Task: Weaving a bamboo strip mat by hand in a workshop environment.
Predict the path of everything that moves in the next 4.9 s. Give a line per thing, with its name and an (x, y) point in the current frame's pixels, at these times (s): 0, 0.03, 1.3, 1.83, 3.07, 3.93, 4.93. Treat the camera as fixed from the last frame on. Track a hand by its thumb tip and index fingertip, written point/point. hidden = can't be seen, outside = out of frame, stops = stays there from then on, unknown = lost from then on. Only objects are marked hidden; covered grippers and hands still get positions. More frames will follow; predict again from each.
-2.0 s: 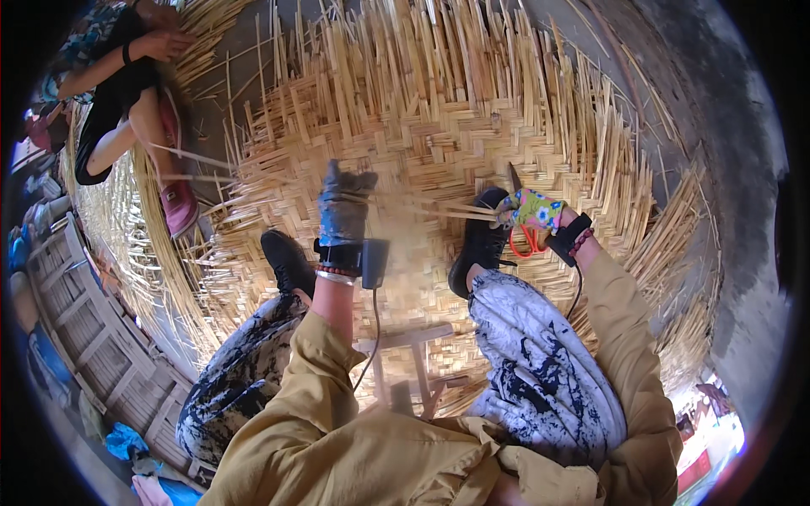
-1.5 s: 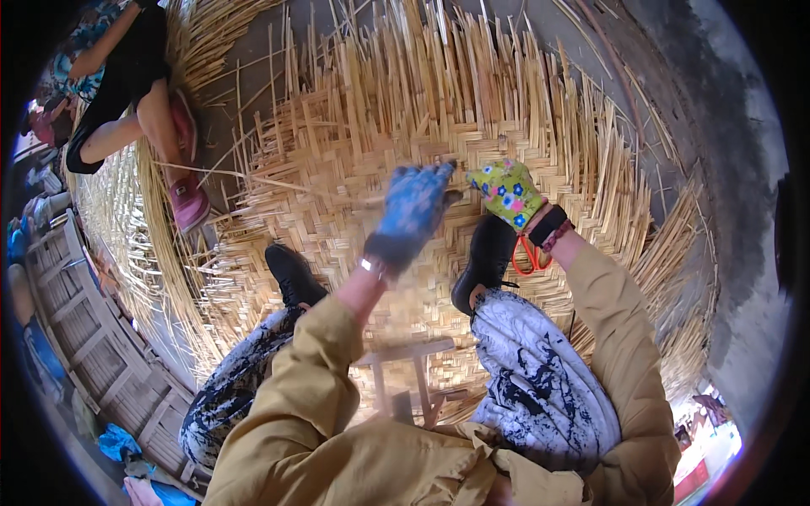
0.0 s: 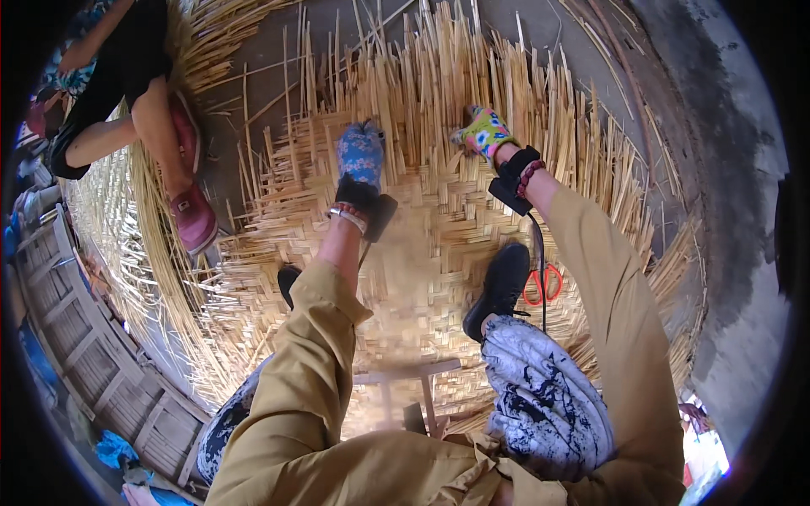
thin bamboo strips: hidden hidden hidden (303, 188) (448, 130) (354, 153) hidden
left hand: (370, 121)/(375, 126) (372, 122)/(376, 128) (383, 135)/(391, 122) (372, 143)/(371, 142) (488, 142)/(492, 129) (373, 154)/(365, 145) (468, 121)/(453, 104)
right hand: (450, 131)/(461, 123) (451, 131)/(465, 123) (467, 129)/(453, 105) (503, 135)/(483, 120) (488, 162)/(487, 157) (488, 130)/(493, 122) (486, 160)/(485, 151)

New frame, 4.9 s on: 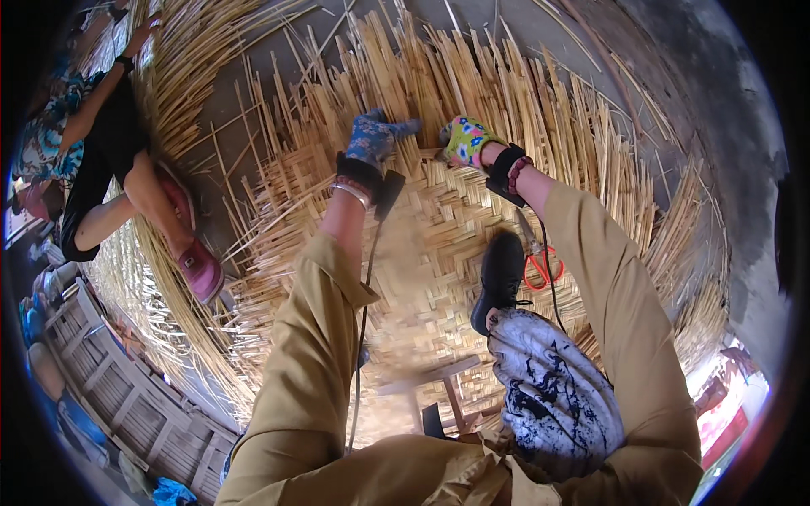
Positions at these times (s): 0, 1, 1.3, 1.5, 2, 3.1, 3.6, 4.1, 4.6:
thin bamboo strips: hidden hidden hidden hidden (322, 180) (302, 213) (361, 186) (386, 167) hidden
left hand: (416, 123)/(401, 110) (430, 121)/(419, 119) (422, 125)/(410, 119) (419, 125)/(406, 112) (336, 175)/(330, 168) (349, 184)/(343, 178) (431, 164)/(432, 147) (443, 138)/(430, 142) (449, 140)/(438, 132)
right hand: (450, 155)/(448, 145) (447, 146)/(448, 141) (442, 164)/(450, 153) (451, 159)/(452, 151) (446, 152)/(449, 150) (446, 163)/(451, 162) (481, 151)/(486, 143) (462, 111)/(463, 90) (479, 114)/(469, 105)

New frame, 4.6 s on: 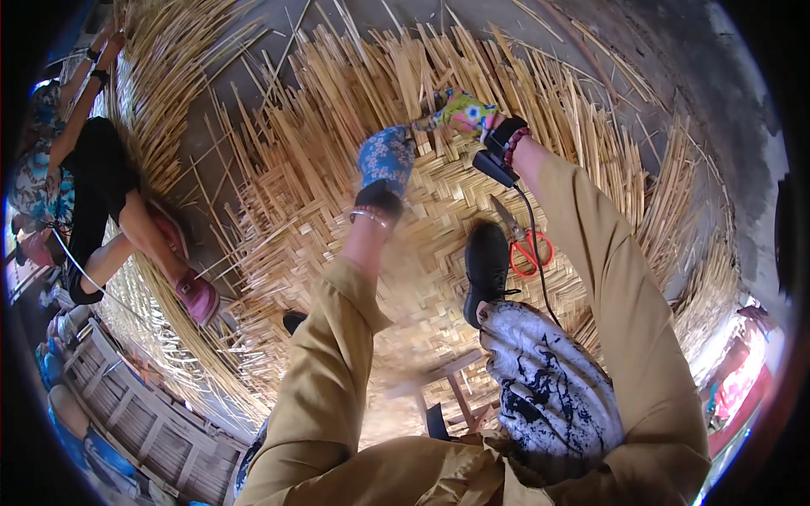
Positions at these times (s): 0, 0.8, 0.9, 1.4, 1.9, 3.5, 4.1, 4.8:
left hand: (410, 138)/(399, 133) (461, 144)/(455, 138) (461, 134)/(448, 132) (445, 121)/(436, 124) (459, 173)/(440, 132) (299, 191)/(291, 179) (300, 195)/(295, 185) (285, 216)/(282, 210)
right hand: (437, 108)/(426, 100) (480, 134)/(477, 122) (501, 106)/(504, 90) (460, 121)/(469, 120) (459, 123)/(481, 115) (323, 194)/(328, 184) (317, 188)/(320, 182) (355, 231)/(334, 207)

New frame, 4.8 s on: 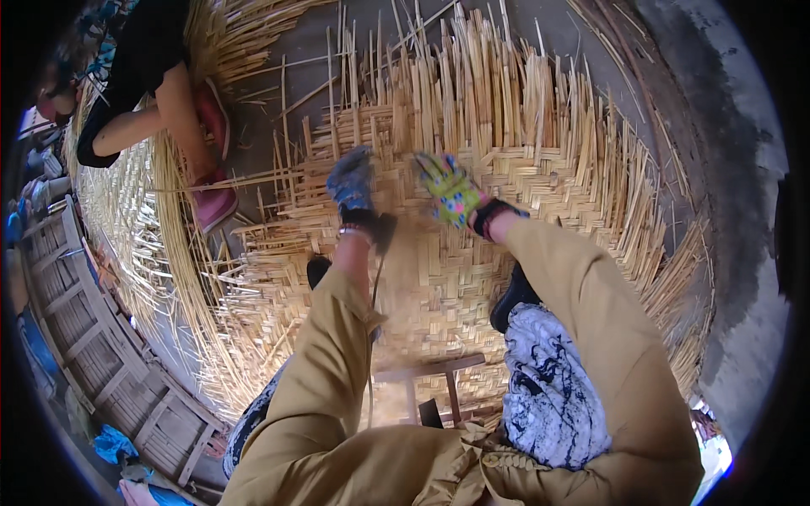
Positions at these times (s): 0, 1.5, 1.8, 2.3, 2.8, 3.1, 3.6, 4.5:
orange-handled scissors: (576, 257) (576, 257) (576, 257) (566, 259) (570, 279) (491, 212) (306, 175) (557, 301)
thin bamboo strips: (301, 173) (341, 162) (330, 163) (324, 164) (260, 175) (230, 186) (231, 191) hidden
left hand: (365, 158)/(364, 152) (432, 174)/(412, 156) (447, 184)/(417, 168) (446, 178)/(409, 163) (330, 153)/(327, 145) (292, 173)/(287, 167) (280, 181)/(282, 180) (474, 319)/(484, 301)
right hand: (428, 200)/(418, 170) (525, 222)/(537, 193) (524, 256)/(536, 235) (553, 267)/(569, 250) (549, 284)/(565, 259) (492, 229)/(496, 188) (324, 174)/(328, 160) (537, 309)/(536, 304)

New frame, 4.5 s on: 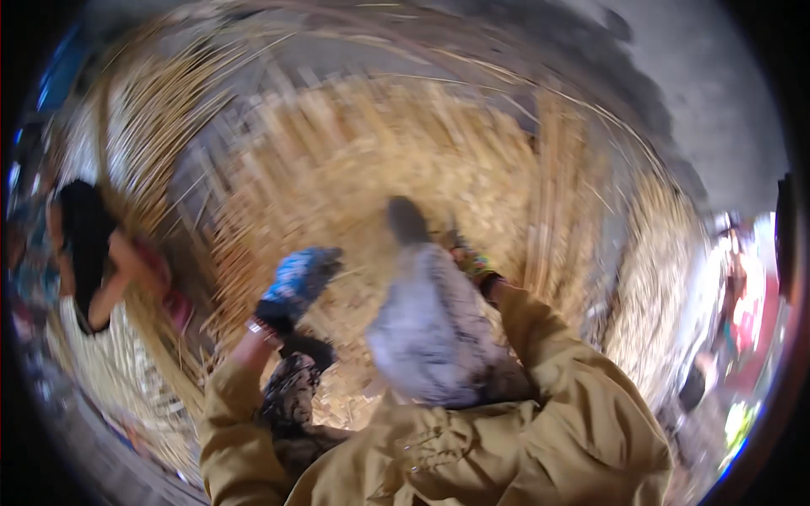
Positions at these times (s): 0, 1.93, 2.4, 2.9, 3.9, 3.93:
orange-handled scissors: (456, 238) (442, 270) stops
long wide bamboo strip: hidden (450, 195) (549, 127) (182, 244) (180, 250) (176, 253)
left hand: (337, 269)/(338, 255) (72, 207)/(74, 208) (99, 359)/(90, 354) (199, 255)/(203, 240) (131, 274)/(136, 268) (129, 275)/(134, 270)
right hand: (447, 256)/(449, 254) (585, 302)/(577, 277) (695, 120)/(696, 104) (276, 206)/(263, 187) (215, 236)/(219, 223) (214, 238)/(217, 224)

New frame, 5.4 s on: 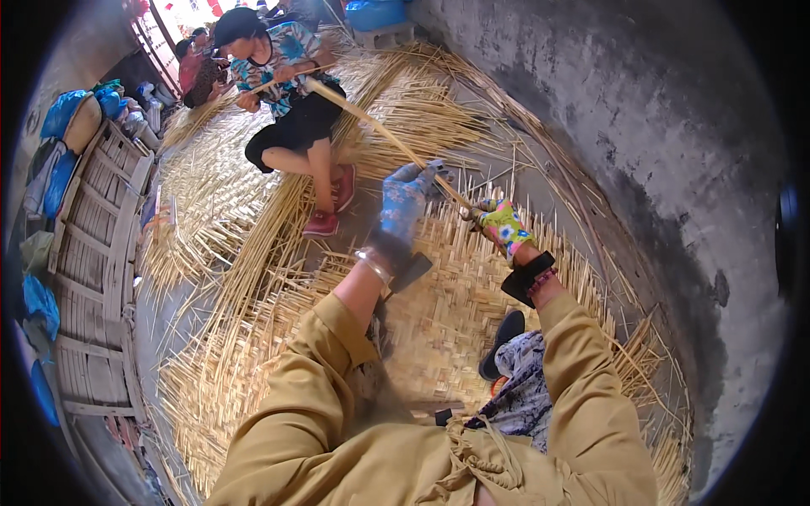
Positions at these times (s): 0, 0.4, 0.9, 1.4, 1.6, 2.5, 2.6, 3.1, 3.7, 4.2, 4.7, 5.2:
long wide bamboo strip: (458, 199) (448, 205) (437, 172) (461, 211) (471, 227) (451, 198) (452, 199) (453, 198) (446, 195) (445, 194) (448, 192) (440, 191)
left hand: (436, 173)/(439, 166) (440, 181)/(441, 172) (422, 170)/(429, 169) (339, 183)/(337, 173) (472, 227)/(477, 219) (431, 181)/(434, 175) (445, 186)/(445, 179) (407, 167)/(410, 156) (429, 177)/(430, 167) (433, 183)/(438, 173) (439, 185)/(440, 179) (430, 176)/(425, 172)
right hand: (471, 211)/(468, 211) (461, 227)/(457, 223) (474, 212)/(470, 210) (460, 204)/(459, 197) (459, 201)/(457, 190) (468, 213)/(469, 210) (467, 210)/(468, 208) (470, 207)/(470, 204) (455, 205)/(454, 200) (459, 196)/(457, 193) (453, 200)/(457, 197) (454, 202)/(457, 198)

